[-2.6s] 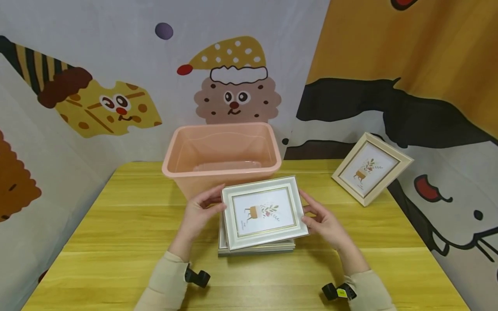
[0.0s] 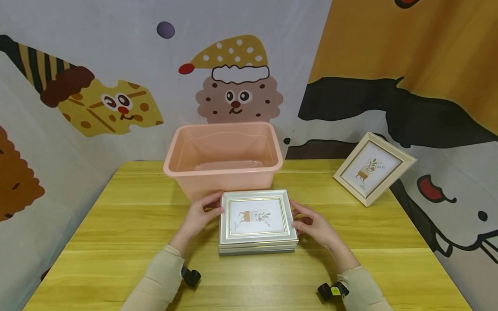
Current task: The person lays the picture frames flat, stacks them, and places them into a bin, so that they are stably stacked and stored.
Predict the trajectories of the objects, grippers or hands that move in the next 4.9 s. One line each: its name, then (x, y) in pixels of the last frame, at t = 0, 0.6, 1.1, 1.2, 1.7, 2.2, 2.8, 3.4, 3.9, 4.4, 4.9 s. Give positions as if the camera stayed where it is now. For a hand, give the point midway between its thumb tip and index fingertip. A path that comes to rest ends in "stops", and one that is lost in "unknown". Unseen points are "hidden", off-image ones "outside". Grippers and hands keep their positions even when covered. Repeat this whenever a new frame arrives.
beige wooden picture frame: (374, 168) (374, 168) (374, 168) (374, 168) (374, 168) (374, 168) (374, 168) (373, 170) (364, 179) (354, 187) (342, 195)
left hand: (224, 202) (222, 203) (222, 205) (223, 206) (232, 207) (244, 203) (260, 203) (277, 206) (290, 204) (300, 192) (304, 187)
right hand: (292, 214) (295, 213) (321, 203) (331, 201) (381, 189) (411, 175) (413, 161) (409, 165) (405, 174) (394, 174) (376, 178)

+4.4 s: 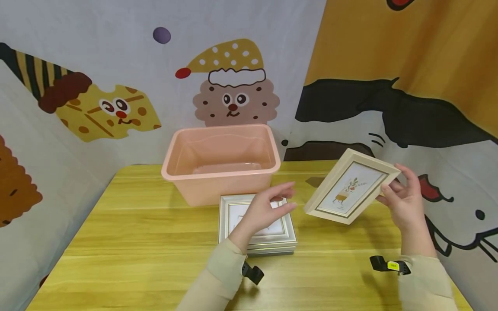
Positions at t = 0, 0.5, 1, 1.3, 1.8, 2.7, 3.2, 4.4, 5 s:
beige wooden picture frame: (352, 187) (339, 196) (335, 193) (330, 186) (320, 183) (311, 183) (306, 182) (275, 192) (269, 194)
left hand: (297, 194) (301, 188) (299, 198) (296, 200) (287, 201) (275, 198) (268, 195) (236, 185) (229, 183)
right hand: (392, 175) (373, 179) (364, 180) (362, 179) (357, 180) (347, 181) (345, 182) (318, 190) (312, 193)

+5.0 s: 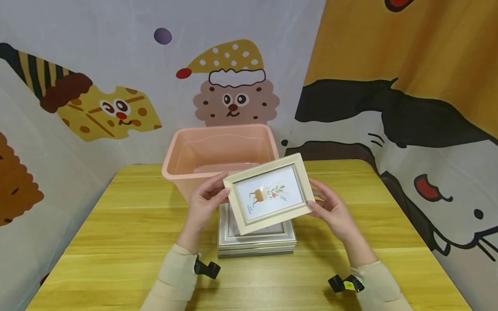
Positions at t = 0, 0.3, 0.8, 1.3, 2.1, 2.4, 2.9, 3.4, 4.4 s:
beige wooden picture frame: (269, 194) (266, 197) (261, 205) (258, 209) (256, 212) stops
left hand: (229, 183) (225, 183) (221, 187) (219, 189) (219, 195) (221, 197) (222, 200) (222, 201) (218, 208)
right hand: (311, 193) (307, 197) (302, 207) (299, 213) (296, 216) (295, 218) (295, 218) (293, 218) (296, 209)

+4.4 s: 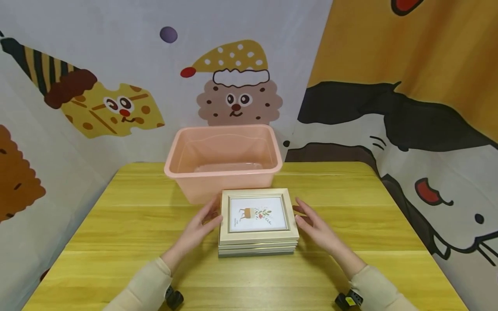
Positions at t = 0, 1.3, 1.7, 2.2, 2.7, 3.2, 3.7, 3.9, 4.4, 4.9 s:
beige wooden picture frame: (258, 215) (257, 215) (256, 215) (257, 214) (257, 215) (259, 214) (261, 214) (262, 214) (261, 207) (256, 192)
stack of white and gray picture frames: (257, 251) (257, 250) (256, 250) (257, 249) (258, 252) (260, 253) (262, 253) (263, 253) (261, 249) (257, 234)
left hand: (220, 208) (225, 211) (225, 210) (225, 210) (225, 210) (225, 209) (226, 208) (225, 208) (223, 202) (216, 188)
right hand: (297, 210) (290, 211) (289, 211) (289, 211) (290, 212) (295, 210) (299, 208) (299, 208) (300, 202) (297, 185)

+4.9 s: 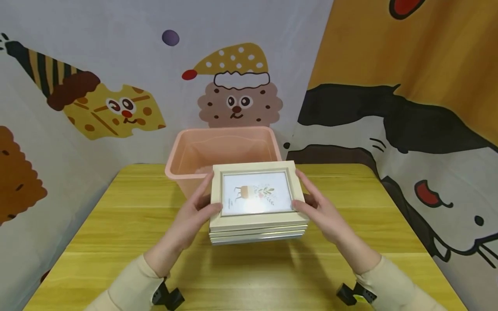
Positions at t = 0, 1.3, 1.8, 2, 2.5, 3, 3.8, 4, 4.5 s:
beige wooden picture frame: (256, 193) (246, 156) (236, 135) (233, 130) (227, 124) (227, 129) (224, 139) stops
stack of white and gray picture frames: (258, 235) (247, 202) (237, 177) (234, 170) (229, 160) (227, 163) (225, 166) stops
left hand: (217, 189) (202, 148) (196, 126) (194, 121) (192, 117) (194, 122) (193, 134) (195, 135) (197, 137)
right hand: (297, 187) (291, 147) (276, 126) (272, 121) (264, 115) (260, 122) (254, 131) stops

